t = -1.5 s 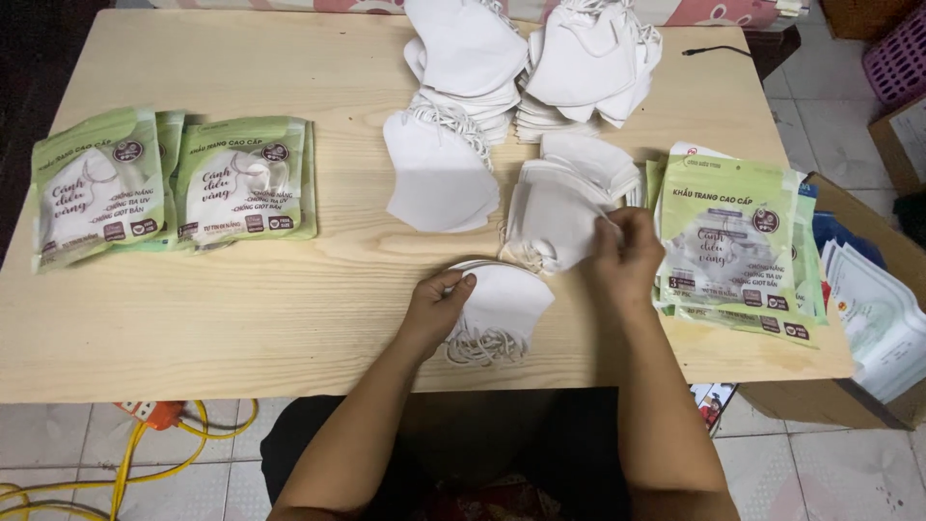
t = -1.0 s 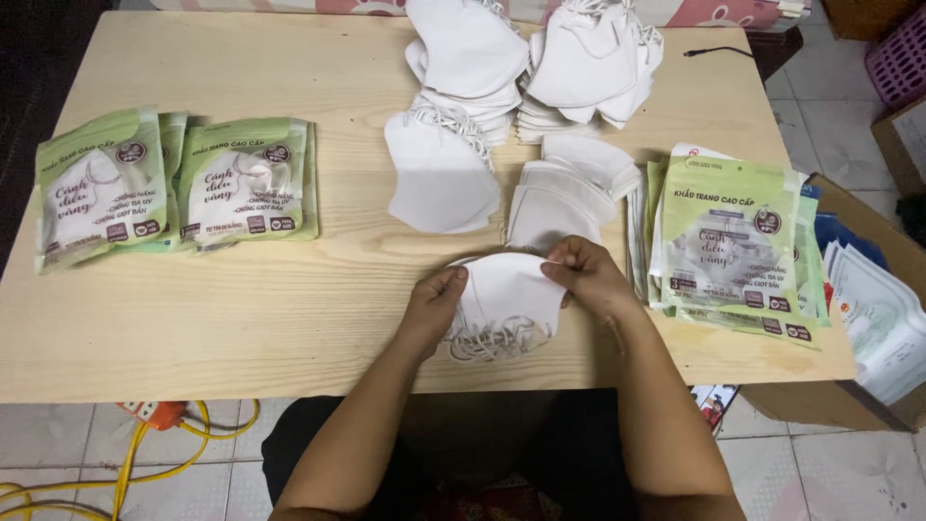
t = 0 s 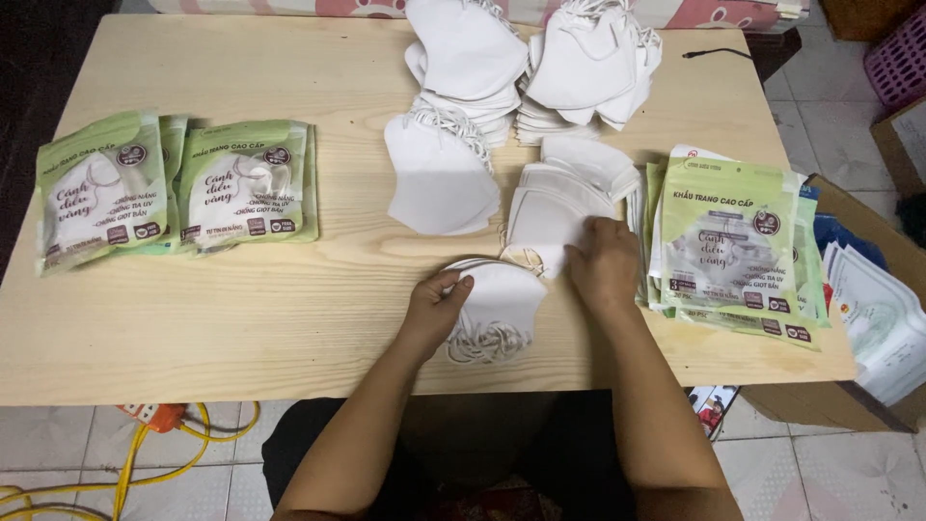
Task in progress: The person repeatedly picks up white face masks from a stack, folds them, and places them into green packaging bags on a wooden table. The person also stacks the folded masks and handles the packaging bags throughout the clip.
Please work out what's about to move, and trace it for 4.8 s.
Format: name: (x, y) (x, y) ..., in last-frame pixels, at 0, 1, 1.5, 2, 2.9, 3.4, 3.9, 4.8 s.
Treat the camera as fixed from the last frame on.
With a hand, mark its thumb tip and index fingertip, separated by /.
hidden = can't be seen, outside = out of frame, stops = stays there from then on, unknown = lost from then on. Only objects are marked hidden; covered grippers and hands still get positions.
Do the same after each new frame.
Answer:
white face mask: (550, 226) (556, 244) (501, 292) (499, 294) hidden hidden hidden hidden
white face mask: hidden hidden (545, 218) (545, 218) (550, 224) (509, 281) hidden hidden
right hand: (573, 249)/(593, 224) (592, 226)/(602, 220) (525, 264)/(529, 259) (522, 264)/(526, 258) (573, 230)/(578, 219) (538, 263)/(543, 261) (571, 221)/(578, 209) (619, 200)/(623, 193)

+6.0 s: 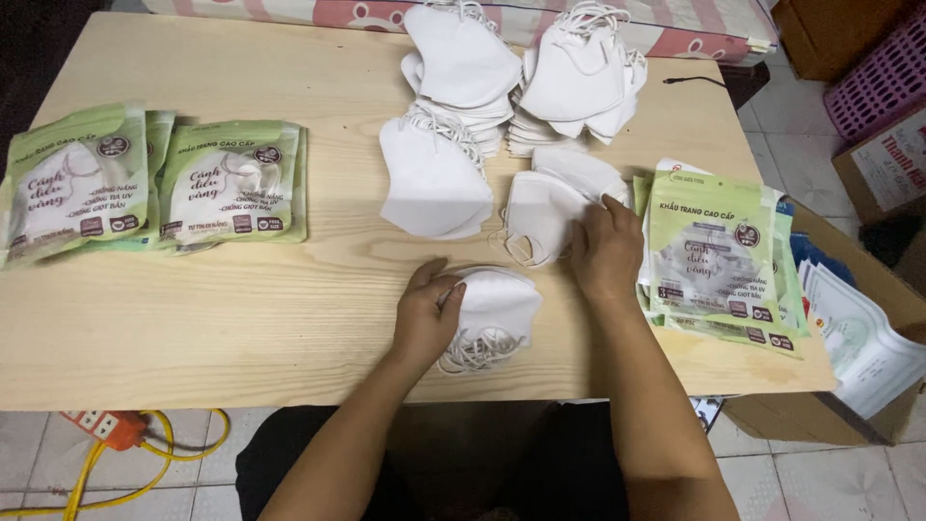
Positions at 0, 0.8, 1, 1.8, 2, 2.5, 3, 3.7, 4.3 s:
white face mask: (546, 211) (499, 294) (496, 296) hidden hidden hidden hidden hidden hidden
white face mask: hidden (547, 209) (547, 209) (538, 215) (539, 216) (561, 200) (542, 261) (497, 287) (500, 281)
left hand: (459, 285)/(464, 279) (451, 268)/(461, 263) (453, 272)/(462, 264) (456, 272)/(467, 268) (456, 274)/(467, 273) (457, 280)/(468, 280) (456, 279)/(468, 278) (451, 266)/(466, 270) (458, 282)/(464, 278)
right hand: (578, 222)/(591, 209) (541, 266)/(546, 262) (531, 271)/(536, 267) (573, 224)/(580, 213) (578, 220)/(582, 219) (611, 210)/(617, 212) (572, 245)/(583, 240) (526, 273)/(533, 270) (542, 263)/(546, 258)

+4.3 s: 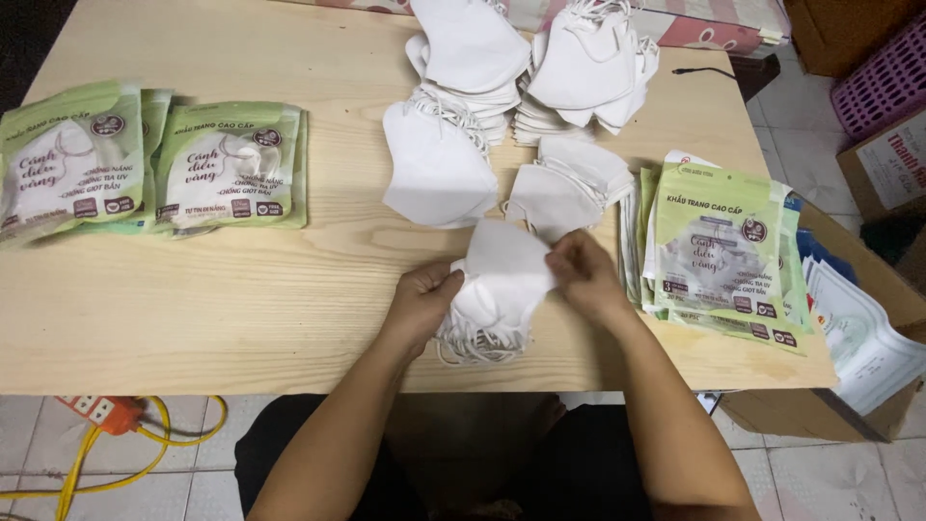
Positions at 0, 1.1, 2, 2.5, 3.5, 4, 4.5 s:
stack of white face masks: (488, 316) (502, 311) (502, 307) (492, 309) (569, 213) stops
white face mask: (553, 201) (546, 203) (508, 283) (450, 234) (492, 298) (488, 299) (479, 302)
white face mask: hidden hidden hidden hidden (551, 225) (547, 234) (542, 274)
left hand: (463, 273)/(469, 269) (466, 279)/(473, 268) (460, 259)/(466, 250) (385, 231)/(388, 224) (467, 261)/(477, 252) stops
right hand: (548, 255)/(552, 250) (571, 224)/(592, 193) (544, 254)/(547, 248) (496, 301)/(509, 252) (571, 236)/(584, 199) (575, 212)/(581, 209) (565, 239)/(565, 229)

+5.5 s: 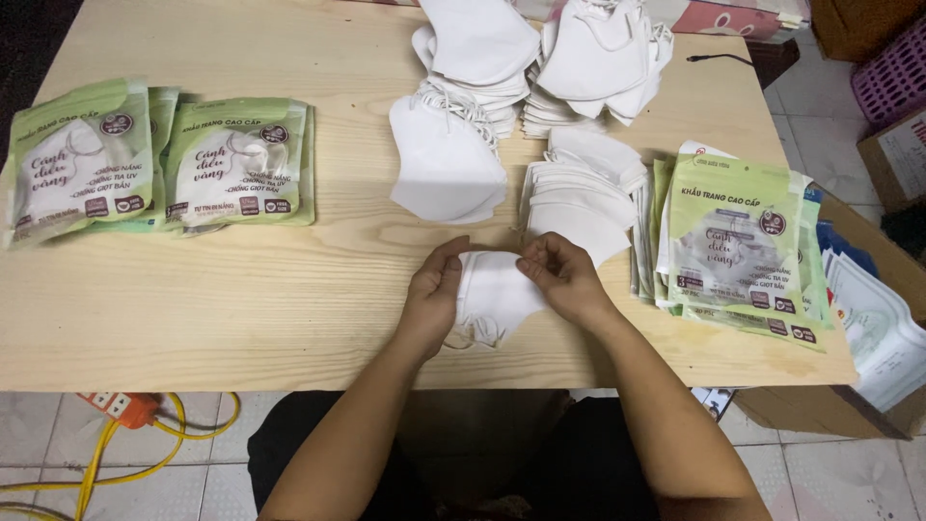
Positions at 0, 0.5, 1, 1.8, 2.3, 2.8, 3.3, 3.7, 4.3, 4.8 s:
white face mask: (579, 226) (579, 226) (579, 226) (579, 226) (579, 226) (563, 235) (574, 238) (507, 300) hidden hidden
left hand: (452, 257)/(467, 242) (463, 258)/(484, 251) (463, 258)/(482, 249) (469, 263)/(485, 254) (485, 275)/(491, 256) (470, 263)/(481, 250) (456, 258)/(468, 248) (467, 261)/(483, 253) (468, 265)/(477, 250) (467, 264)/(474, 250)
right hand: (519, 262)/(523, 256) (517, 264)/(516, 259) (515, 266)/(514, 262) (522, 266)/(522, 262) (514, 265)/(516, 260) (570, 247)/(585, 214) (587, 236)/(607, 218) (501, 277)/(509, 273) (555, 240)/(567, 225) (573, 235)/(581, 220)

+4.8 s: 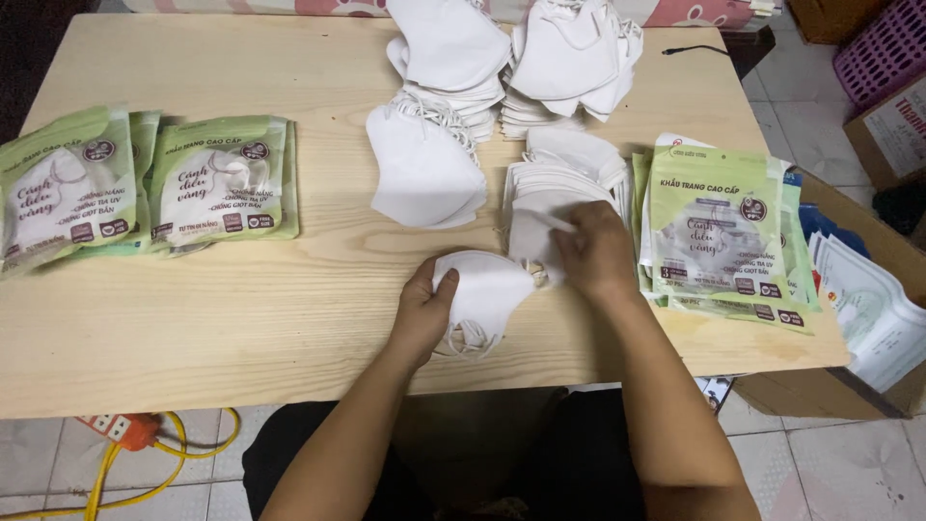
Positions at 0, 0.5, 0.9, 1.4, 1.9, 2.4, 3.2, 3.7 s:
white face mask: (547, 232) (495, 301) (488, 298) hidden hidden hidden hidden hidden
white face mask: hidden (559, 221) (559, 221) (544, 222) (551, 217) (491, 290) hidden hidden
right hand: (555, 233)/(562, 218) (493, 274)/(496, 268) (493, 271)/(497, 261) (560, 227)/(569, 195) (580, 207)/(589, 200) (494, 269)/(501, 260) (575, 218)/(581, 196) (578, 207)/(589, 211)

